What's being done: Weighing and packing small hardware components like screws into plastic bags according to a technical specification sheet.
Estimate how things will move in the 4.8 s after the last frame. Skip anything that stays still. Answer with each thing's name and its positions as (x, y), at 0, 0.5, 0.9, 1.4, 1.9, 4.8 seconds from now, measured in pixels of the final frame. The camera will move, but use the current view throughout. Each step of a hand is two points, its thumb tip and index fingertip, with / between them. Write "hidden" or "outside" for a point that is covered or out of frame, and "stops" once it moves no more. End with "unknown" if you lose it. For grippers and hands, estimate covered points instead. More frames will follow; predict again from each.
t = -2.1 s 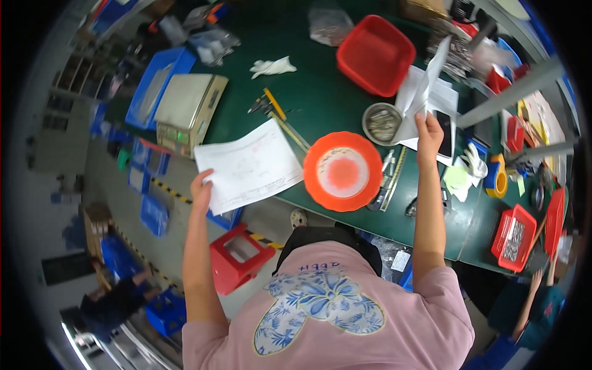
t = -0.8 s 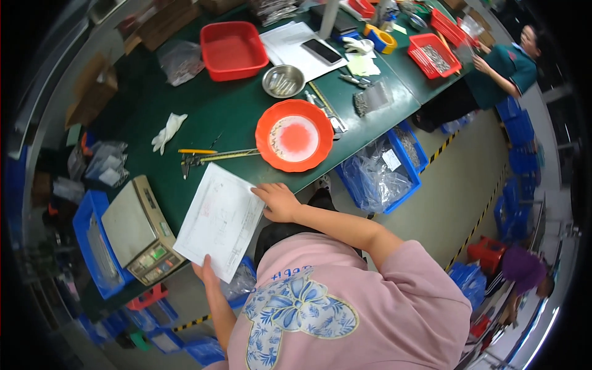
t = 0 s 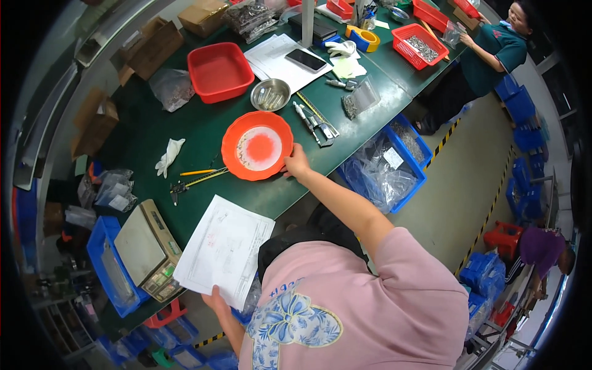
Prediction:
stack of technical drawings: (224, 252) (227, 218) (280, 171) (321, 148) (314, 146) (296, 144)
drawing sheet showing a long pin: (224, 252) (228, 218) (281, 172) (322, 148) (314, 147) (296, 144)
round orange plate: (257, 145) (240, 137) stops
small clear bag of metal parts: (360, 99) (360, 99) (363, 94) (378, 49) (369, 59) (376, 69)
left hand: (217, 288)/(204, 279) (212, 264)/(200, 254) (252, 204)/(239, 190) (296, 172)/(282, 162) (296, 171)/(284, 164) (288, 173)/(272, 166)
right hand: (285, 158)/(288, 146) (291, 161)/(291, 153) (354, 103)/(355, 102) (365, 64)/(363, 62) (362, 74)/(358, 71) (376, 88)/(376, 64)

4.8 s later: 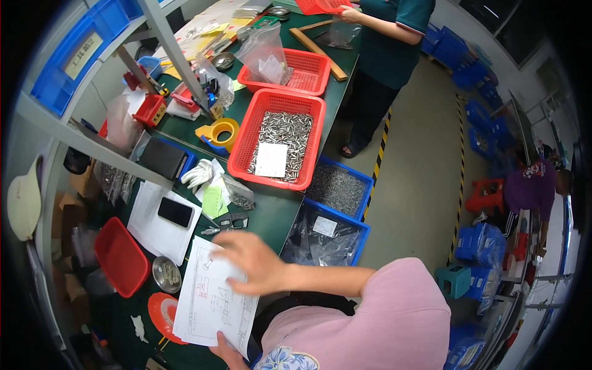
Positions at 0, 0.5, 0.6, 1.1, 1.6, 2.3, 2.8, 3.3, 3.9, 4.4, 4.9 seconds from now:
stack of technical drawings: (216, 296) (236, 289) (238, 294) (313, 308) (432, 277) (452, 201) (442, 186) (382, 226) (366, 179) (305, 52) (309, 41)
drawing sheet showing a long pin: (216, 296) (237, 289) (239, 292) (313, 306) (428, 276) (450, 201) (440, 188) (380, 227) (362, 181) (304, 53) (308, 42)
large clear bag with green note: (264, 55) (264, 55) (264, 55) (264, 55) (264, 55) (264, 55) (264, 55) (264, 55) (264, 55) (264, 55) (279, 52)
left hand: (220, 332)/(209, 323) (211, 348)/(201, 323) (216, 349)/(208, 323) (304, 347)/(302, 323) (412, 302)/(409, 292) (446, 222)/(436, 214) (430, 208)/(415, 200) (402, 265)/(387, 268) (384, 259)/(367, 257) unknown
right hand: (233, 278)/(217, 253) (289, 297)/(284, 286) (290, 306)/(288, 293) (345, 343)/(349, 330) (448, 314)/(445, 311) (476, 226)/(475, 220) (469, 175)/(464, 168) (434, 183)/(428, 184) (390, 141)/(378, 139) (336, 56)/(332, 55) (295, 42)/(279, 35)

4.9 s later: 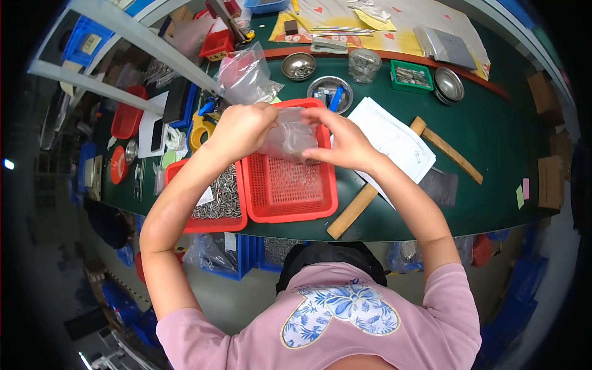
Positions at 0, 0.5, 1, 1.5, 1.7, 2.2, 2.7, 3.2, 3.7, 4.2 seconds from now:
drawing sheet showing a long pin: (393, 146) (393, 146) (393, 146) (393, 146) (393, 146) (393, 146) (393, 146) (377, 161) (408, 212) (305, 306)
large clear bag with green note: (289, 135) (282, 201) (286, 228) stops
zip bag of screws with white label: hidden (283, 130) (283, 130) (280, 130) (289, 185) (291, 193) (292, 167) (286, 141) stops
left hand: (272, 127)/(269, 123) (246, 232)/(245, 226) (262, 262)/(258, 257) (298, 204)/(305, 203) (279, 205)/(285, 201) (303, 229)/(300, 224) (268, 165)/(267, 163) (270, 154)/(266, 144) (338, 258)/(324, 235) (274, 288)/(273, 278)
right hand: (316, 149)/(317, 118) (332, 228)/(333, 226) (350, 246)/(345, 239) (306, 124)/(309, 120) (317, 207)/(317, 203) (394, 135)/(400, 117) (396, 135)/(402, 127) (401, 139)/(404, 135) (435, 189)/(425, 187) (379, 268)/(370, 249)

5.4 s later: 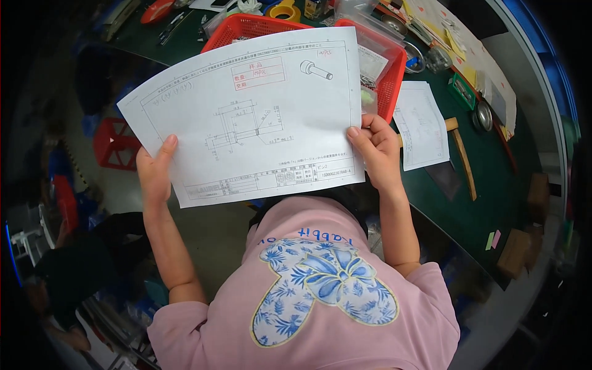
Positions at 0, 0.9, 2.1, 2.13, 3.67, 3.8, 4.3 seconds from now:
drawing sheet showing a long pin: (252, 117) (240, 120) (273, 94) (280, 90) hidden hidden hidden
drawing sheet showing a short bushing: (422, 124) (422, 124) (426, 136) (431, 136) (383, 139) (343, 156) (249, 231)
left hand: (171, 135)/(171, 125) (185, 129)/(179, 120) (231, 100)/(222, 92) (239, 93)/(229, 85) (340, 149)/(309, 105) (287, 174)/(259, 134) (212, 243)/(203, 246)
right hand: (352, 129)/(351, 125) (401, 175)/(409, 176) (419, 172)/(416, 174) (425, 175)/(422, 175) (412, 136)/(411, 93) (381, 150)/(376, 97) (311, 200)/(286, 134)

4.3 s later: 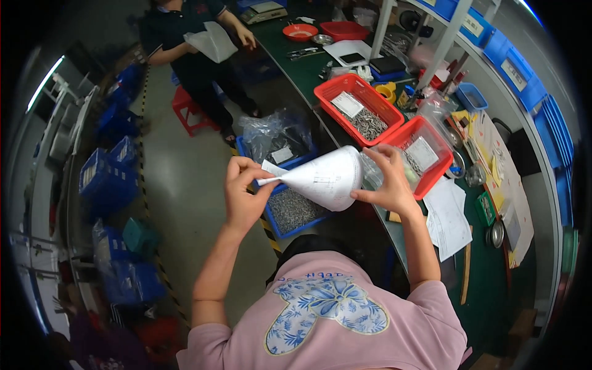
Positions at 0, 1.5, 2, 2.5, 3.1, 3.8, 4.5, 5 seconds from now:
drawing sheet showing a short bushing: (319, 178) (291, 208) (355, 228) (259, 216) (286, 205) (287, 199) (290, 209) (299, 217)
left hand: (275, 182)/(270, 177) (268, 214)/(262, 197) (292, 231)/(289, 229) (196, 206)/(195, 206) (236, 207)/(242, 197) (249, 195)/(250, 185) (257, 193)/(259, 190) (274, 183)/(271, 185)
right hand: (357, 196)/(365, 148) (318, 206)/(319, 203) (298, 239)/(300, 230) (331, 229)/(333, 215) (301, 218)/(294, 207) (318, 201)/(319, 178) (321, 205)/(320, 194) (309, 200)/(313, 194)

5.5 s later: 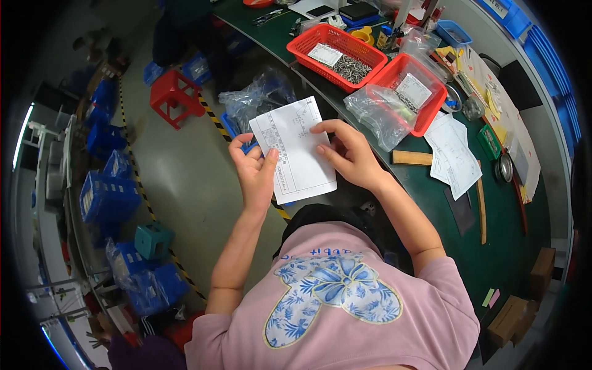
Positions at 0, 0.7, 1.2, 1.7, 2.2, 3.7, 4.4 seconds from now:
drawing sheet showing a short bushing: (293, 150) (340, 163) (402, 166) (422, 164) (442, 151) (441, 107) (436, 125)
zip bag of screws with white label: (414, 89) (414, 89) (414, 89) (414, 89) (414, 89) (416, 99) (402, 106)
left hand: (277, 152)/(252, 130) (320, 157)/(319, 152) (388, 153)/(387, 152) (412, 150)/(409, 154) (431, 131)/(429, 144) (420, 92)/(416, 98) (405, 120)/(399, 125)
right hand: (322, 152)/(319, 117) (362, 168)/(360, 151) (427, 160)/(421, 152) (439, 160)/(436, 162) (456, 146)/(454, 147) (448, 105)/(446, 99) (423, 105)/(428, 107)

